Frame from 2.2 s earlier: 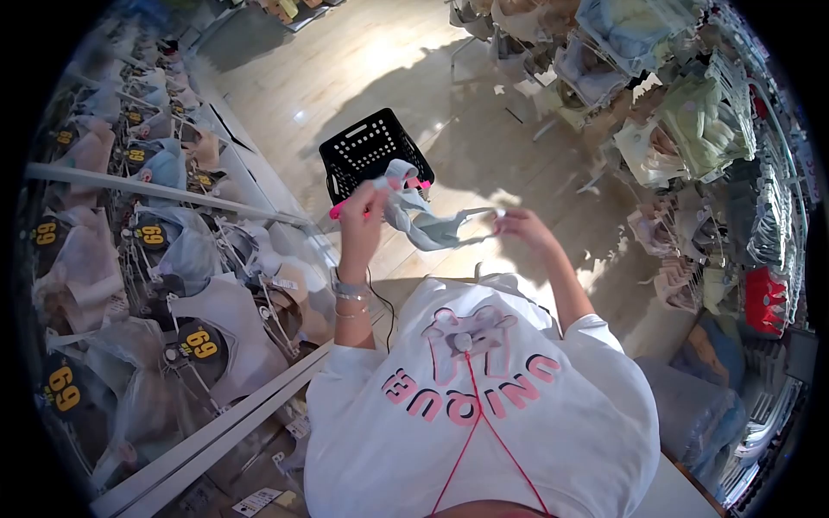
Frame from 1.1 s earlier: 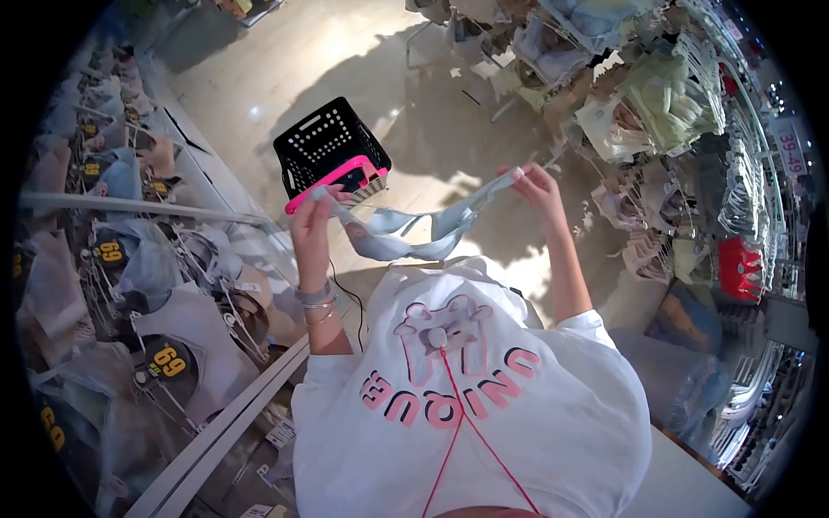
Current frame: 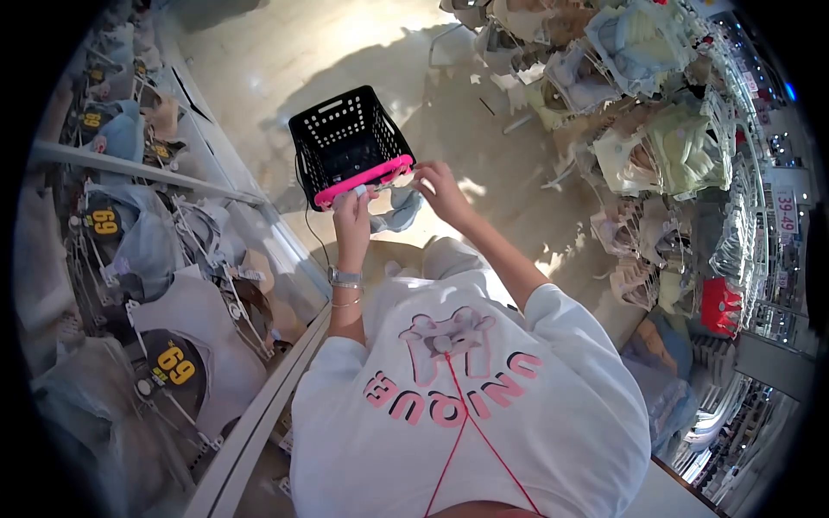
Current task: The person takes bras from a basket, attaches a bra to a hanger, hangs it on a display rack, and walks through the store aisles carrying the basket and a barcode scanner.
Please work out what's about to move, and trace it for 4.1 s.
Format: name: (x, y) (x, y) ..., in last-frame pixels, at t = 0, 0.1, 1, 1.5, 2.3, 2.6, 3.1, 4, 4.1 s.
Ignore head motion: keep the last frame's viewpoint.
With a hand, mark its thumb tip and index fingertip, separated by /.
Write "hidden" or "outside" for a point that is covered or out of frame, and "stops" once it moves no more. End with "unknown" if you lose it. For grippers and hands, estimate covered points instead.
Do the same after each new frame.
black shopping basket with pink handle: (350, 145) (349, 142) (356, 114) (338, 86) (306, 63) (298, 53) (285, 32) (263, 26) (262, 26)
light blue bra: (396, 211) (386, 199) (362, 151) (357, 106) (332, 52) (322, 34) (313, 8) outside outside
left hand: (362, 194)/(367, 187) (351, 182)/(356, 178) (321, 128)/(326, 137) (322, 85)/(324, 90) (301, 38)/(303, 43) (292, 24)/(294, 29) (276, 5)/(279, 11) outside/(260, 3) outside/(259, 3)
right hand: (416, 185)/(418, 179) (398, 174)/(401, 168) (362, 128)/(363, 123) (362, 75)/(362, 73) (338, 26)/(340, 28) (326, 12)/(328, 14) outside outside outside

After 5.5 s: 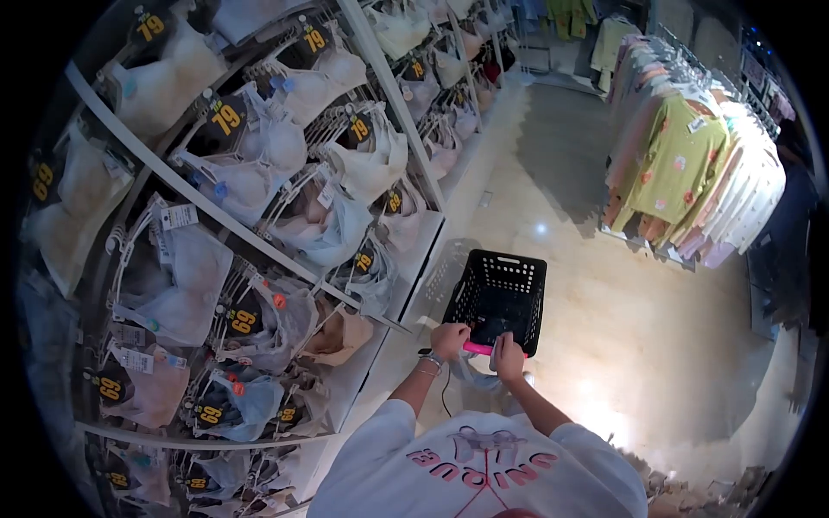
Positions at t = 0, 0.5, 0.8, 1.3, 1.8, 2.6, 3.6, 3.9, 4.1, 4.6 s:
black shopping basket with pink handle: (497, 300) (516, 263) (522, 245) (526, 205) (523, 167) (539, 134) (537, 104) (531, 95) (529, 90) (536, 78)
light blue bra: (477, 376) (486, 330) (491, 310) (507, 265) (517, 217) (540, 175) (547, 133) (547, 120) (548, 111) (550, 98)
left hand: (469, 329)/(466, 336) (475, 292)/(473, 300) (481, 269)/(478, 278) (496, 221)/(493, 228) (512, 182)/(509, 189) (527, 146)/(526, 153) (534, 111)/(532, 117) (536, 99)/(535, 105) (539, 92)/(538, 97) (539, 83)/(538, 88)
right hand: (499, 338)/(502, 339) (505, 297)/(509, 297) (511, 276)/(515, 276) (522, 231)/(525, 230) (537, 190)/(539, 191) (551, 150)/(553, 152) (555, 115)/(556, 117) (557, 103)/(559, 107) (559, 97)/(561, 100) (558, 85)/(559, 87)

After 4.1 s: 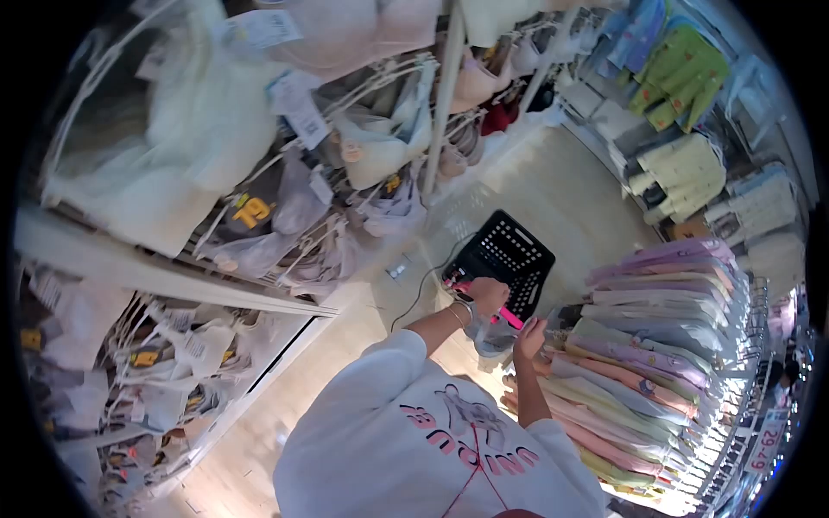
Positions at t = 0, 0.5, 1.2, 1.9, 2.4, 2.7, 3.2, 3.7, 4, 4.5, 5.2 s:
black shopping basket with pink handle: (501, 265) (538, 232) (593, 212) (603, 178) (604, 149) (603, 143) (605, 145) (598, 160) (595, 163) (585, 173) (538, 194)
light blue bra: (492, 337) (522, 301) (565, 256) (579, 212) (589, 184) (600, 180) (626, 192) (637, 196) (637, 188) (632, 170) (593, 167)
left hand: (508, 293)/(501, 296) (533, 251)/(525, 256) (560, 215)/(553, 219) (578, 179)/(572, 182) (591, 156)/(586, 159) (598, 153)/(593, 157) (613, 170)/(608, 177) (634, 190)/(624, 198) (646, 189)/(630, 192) (649, 168)/(630, 172) (608, 170)/(589, 175)
right hand: (534, 318)/(535, 319) (557, 279)/(557, 280) (591, 234)/(591, 238) (600, 197)/(600, 199) (611, 173)/(610, 175) (617, 168)/(615, 170) (631, 173)/(629, 178) (638, 172)/(637, 176) (635, 166)/(633, 170) (617, 142)/(616, 146) (577, 140)/(578, 142)

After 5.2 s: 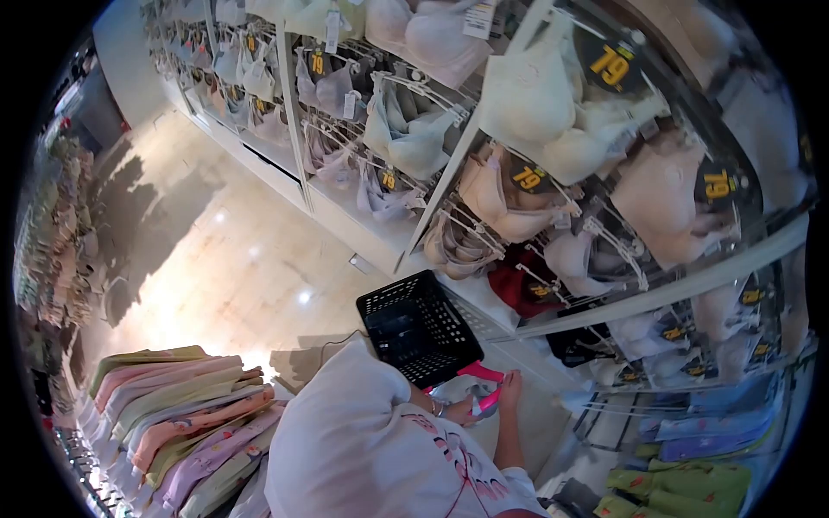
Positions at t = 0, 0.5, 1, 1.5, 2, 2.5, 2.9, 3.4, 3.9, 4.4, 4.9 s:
black shopping basket with pink handle: (420, 329) (386, 313) (334, 297) (279, 276) (223, 235) (189, 210) (160, 211) (142, 195) (133, 165) (120, 162) (109, 164)
light blue bra: (481, 400) (475, 366) (418, 313) (347, 318) (262, 266) (215, 242) (186, 230) (161, 213) (150, 177) (136, 166) (121, 167)
left hand: (481, 420)/(470, 401) (486, 383)/(475, 368) (442, 332)/(432, 322) (355, 298)/(352, 289) (254, 264)/(247, 252) (202, 239)/(197, 235) (177, 227)/(173, 222) (151, 205)/(149, 198) (140, 173)/(139, 173) (129, 162)/(127, 166) (113, 162)/(112, 164)
right hand: (510, 372)/(508, 375) (495, 329)/(496, 334) (437, 271)/(441, 274) (349, 237)/(352, 241) (256, 217)/(262, 219) (210, 207)/(216, 209) (187, 193)/(192, 196) (168, 177)/(173, 179) (153, 154)/(157, 154) (139, 145)/(142, 146) (130, 146)/(133, 147)

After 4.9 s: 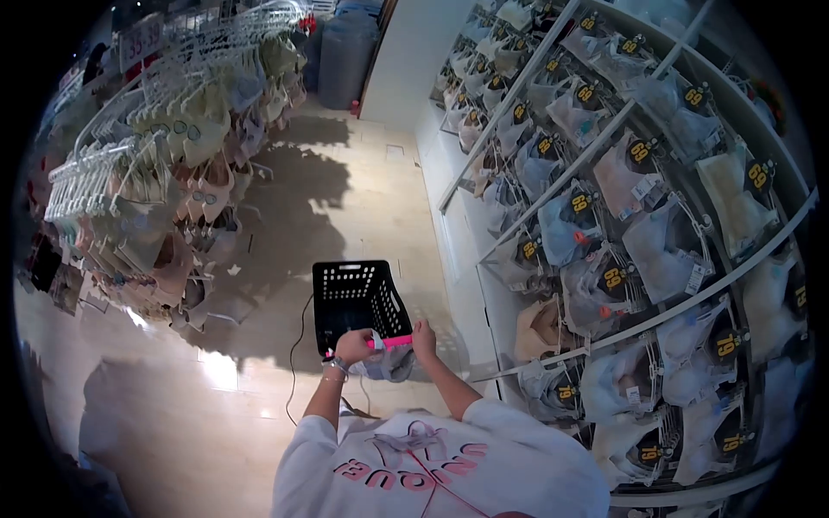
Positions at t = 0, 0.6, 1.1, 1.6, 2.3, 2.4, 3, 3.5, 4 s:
black shopping basket with pink handle: (359, 307) (363, 252) (361, 212) (362, 183) (369, 178) (368, 169) (366, 149) (366, 143) (365, 141)
light blue bra: (387, 364) (370, 283) (379, 226) (368, 180) (373, 172) (372, 160) (380, 131) (368, 124) (369, 136)
left hand: (383, 352)/(374, 341) (371, 266)/(365, 258) (373, 213)/(369, 207) (365, 168)/(365, 164) (367, 148)/(367, 144) (371, 145)/(372, 139) (375, 123)/(373, 120) (355, 125)/(359, 120) (348, 123)/(347, 119)
right hand: (417, 322)/(419, 325) (404, 252)/(406, 258) (403, 200)/(404, 206) (396, 162)/(397, 169) (406, 172)/(403, 178) (403, 154)/(403, 159) (403, 129)/(401, 133) (402, 116)/(399, 120) (403, 113)/(402, 117)

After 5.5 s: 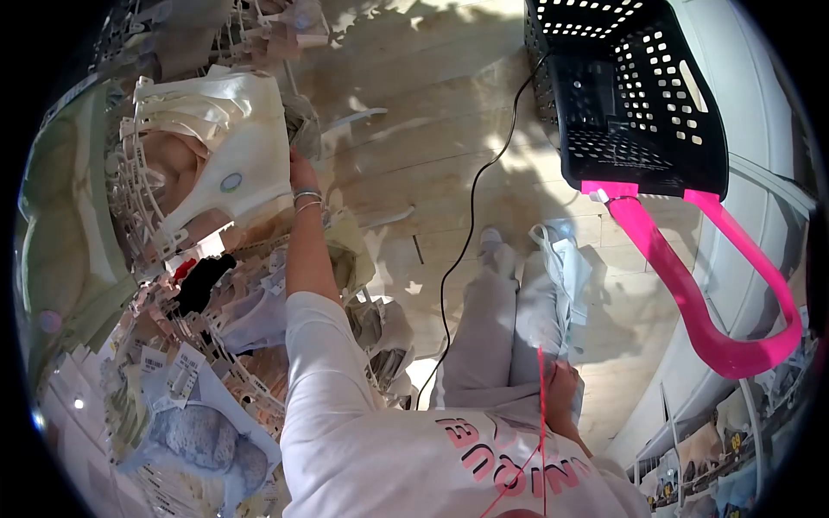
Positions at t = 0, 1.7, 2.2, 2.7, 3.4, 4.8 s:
light blue bra: (565, 272) outside hidden hidden hidden hidden
left hand: (290, 144)/(289, 145) (585, 454)/(557, 453) unknown

